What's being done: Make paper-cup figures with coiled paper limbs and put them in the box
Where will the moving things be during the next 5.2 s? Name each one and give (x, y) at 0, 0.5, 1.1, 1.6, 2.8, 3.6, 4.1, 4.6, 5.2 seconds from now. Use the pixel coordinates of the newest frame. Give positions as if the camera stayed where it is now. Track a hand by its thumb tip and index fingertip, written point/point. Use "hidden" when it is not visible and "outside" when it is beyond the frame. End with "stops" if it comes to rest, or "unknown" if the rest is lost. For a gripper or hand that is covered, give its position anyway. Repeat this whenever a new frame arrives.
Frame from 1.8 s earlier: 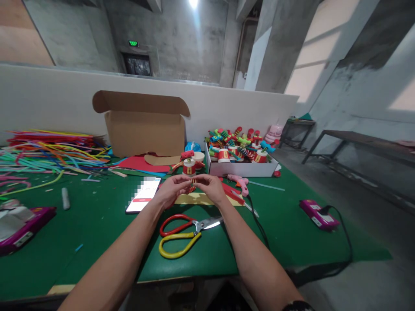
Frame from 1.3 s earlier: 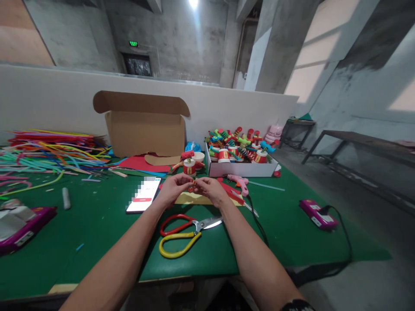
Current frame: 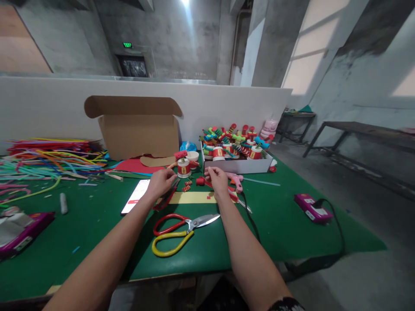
wide yellow paper strip: (196, 197) (196, 197) (196, 197) (196, 197) (196, 197) (196, 197) (193, 174) (188, 184) (180, 184)
small red-handled snips: (167, 197) (167, 197) (167, 197) (167, 197) (167, 197) (155, 190) (168, 197) (160, 207) (160, 207)
left hand: (177, 174)/(177, 179) (238, 212)/(241, 211) (255, 248)/(257, 250) (251, 248)/(255, 242) (164, 188)/(161, 184) (154, 189)/(153, 185) (168, 197)/(164, 197) (176, 173)/(172, 177) (153, 169)/(146, 171)
right hand: (208, 165)/(206, 169) (201, 175)/(198, 177) (203, 176)/(202, 179) (202, 178)/(201, 180) (192, 186)/(191, 188) (193, 197)/(190, 194) (191, 180)/(193, 180) (189, 186)/(193, 184) (193, 190)/(197, 189)

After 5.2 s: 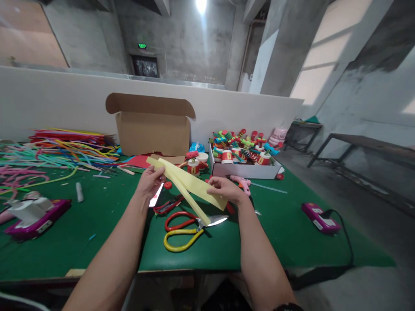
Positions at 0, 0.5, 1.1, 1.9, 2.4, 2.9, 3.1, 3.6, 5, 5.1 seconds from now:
large scissors with red and yellow handles: (195, 226) (195, 226) (195, 226) (195, 226) (195, 226) (188, 229) (190, 229) (248, 195) (265, 200) (265, 200)
wide yellow paper strip: (193, 184) (193, 175) (182, 169) (174, 164) (171, 164) (173, 166) (173, 167) (173, 167) (171, 149) (171, 150)
narrow yellow paper strip: (188, 198) (195, 186) (186, 177) (188, 175) (185, 172) (186, 175) (186, 176) (187, 176) (191, 166) (191, 167)
small red-handled snips: (169, 206) (169, 206) (166, 205) (172, 194) stops
long red paper strip: (230, 208) (230, 208) (230, 208) (225, 198) (236, 176) stops
left hand: (168, 167)/(161, 169) (166, 169)/(152, 174) (166, 167)/(153, 173) (161, 165)/(149, 172) (157, 165)/(145, 172) (160, 166)/(148, 173) (160, 167)/(147, 174) (161, 167)/(150, 172) (165, 152)/(154, 157) (164, 154)/(153, 158)
right hand: (206, 191)/(208, 190) (222, 174)/(221, 172) (181, 198)/(175, 197) (219, 195)/(223, 196) (220, 194)/(220, 191) (185, 233)/(185, 225) (183, 237)/(181, 227) (243, 204)/(244, 212) (200, 183)/(195, 183) (206, 185)/(203, 183)

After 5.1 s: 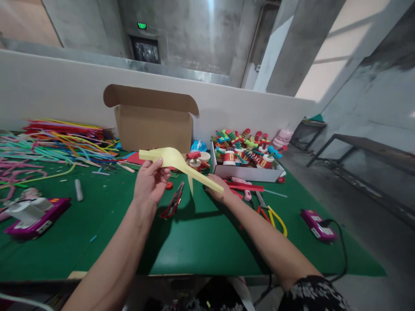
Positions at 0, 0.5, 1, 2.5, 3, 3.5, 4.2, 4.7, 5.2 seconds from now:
wide yellow paper strip: (173, 157) (204, 190) (209, 198) (193, 222) (207, 224) (203, 225) stops
narrow yellow paper strip: (193, 174) (211, 226) (222, 227) (218, 215) (203, 218) (200, 220) (188, 226) (194, 222) (191, 205)
left hand: (165, 159)/(154, 164) (200, 177)/(201, 170) (181, 190)/(181, 188) (175, 226)/(188, 214) (184, 218)/(186, 222) (188, 226)/(189, 232) (163, 219)/(166, 220) (170, 231)/(170, 238) (173, 205)/(178, 203)
right hand: (206, 187)/(203, 185) (225, 184)/(204, 167) (205, 207)/(205, 203) (200, 236)/(195, 217) (248, 210)/(242, 208) (244, 226)/(241, 225) (316, 219)/(309, 218) (277, 207)/(273, 197) (208, 207)/(208, 211)

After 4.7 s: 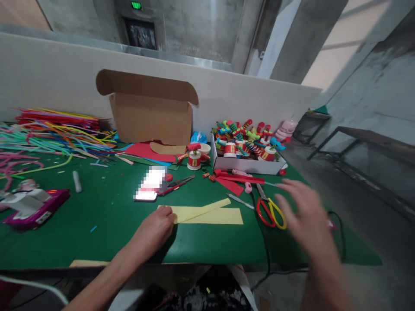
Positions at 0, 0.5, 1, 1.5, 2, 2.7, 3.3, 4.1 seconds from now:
narrow yellow paper strip: (194, 213) (191, 197) (202, 192) stops
left hand: (170, 221)/(171, 228) (172, 196)/(178, 195) (182, 215)/(185, 220) (172, 220)/(173, 227) (171, 212)/(166, 221) (172, 211)/(166, 219) (172, 211)/(166, 218) (172, 211)/(166, 215)
right hand: (279, 199)/(275, 189) (208, 198)/(208, 202) (198, 220)/(197, 214) (216, 220)/(212, 222) (222, 210)/(224, 216) (226, 210)/(227, 216) (227, 210)/(227, 213) (230, 210)/(229, 201)

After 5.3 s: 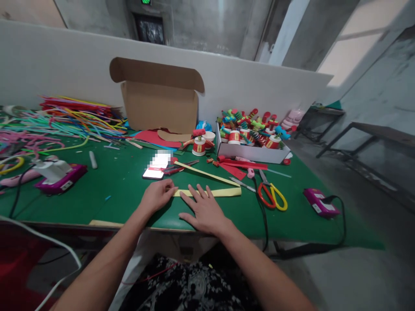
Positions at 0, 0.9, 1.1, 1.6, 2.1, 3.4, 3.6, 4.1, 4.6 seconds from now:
wide yellow paper strip: (205, 193) (202, 193) (202, 193) (201, 192) (198, 194) (202, 203) stops
left hand: (176, 187)/(173, 192) (189, 211)/(186, 194) (189, 212)/(183, 194) (177, 213)/(171, 194) (185, 213)/(179, 194) (182, 217)/(188, 202) (182, 219)/(184, 203) (172, 216)/(173, 204) (173, 216)/(173, 204)

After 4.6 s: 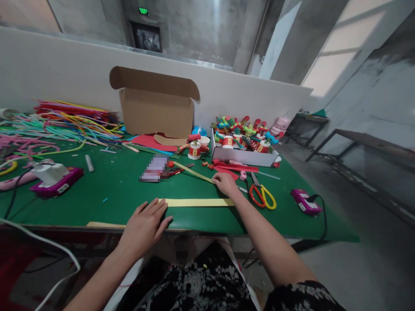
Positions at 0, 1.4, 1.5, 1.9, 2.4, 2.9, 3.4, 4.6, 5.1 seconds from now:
wide yellow paper strip: (195, 202) (195, 203) (195, 204) (197, 204) (196, 203) (195, 204) (195, 193) (201, 194) (201, 194)
small red-handled snips: (174, 172) (174, 172) (174, 172) (185, 169) (187, 162) stops
left hand: (169, 216)/(170, 205) (159, 179)/(163, 176) (161, 175)/(165, 171) (174, 173)/(178, 174) (175, 196)/(184, 193) (170, 218)/(174, 205) (169, 198)/(175, 201) (178, 186)/(180, 177) (179, 170)/(181, 165)
right hand: (214, 180)/(211, 181) (207, 217)/(208, 197) (206, 217)/(208, 197) (207, 217)/(208, 197) (197, 224)/(196, 201) (205, 220)/(203, 203) (195, 203)/(190, 193) unknown

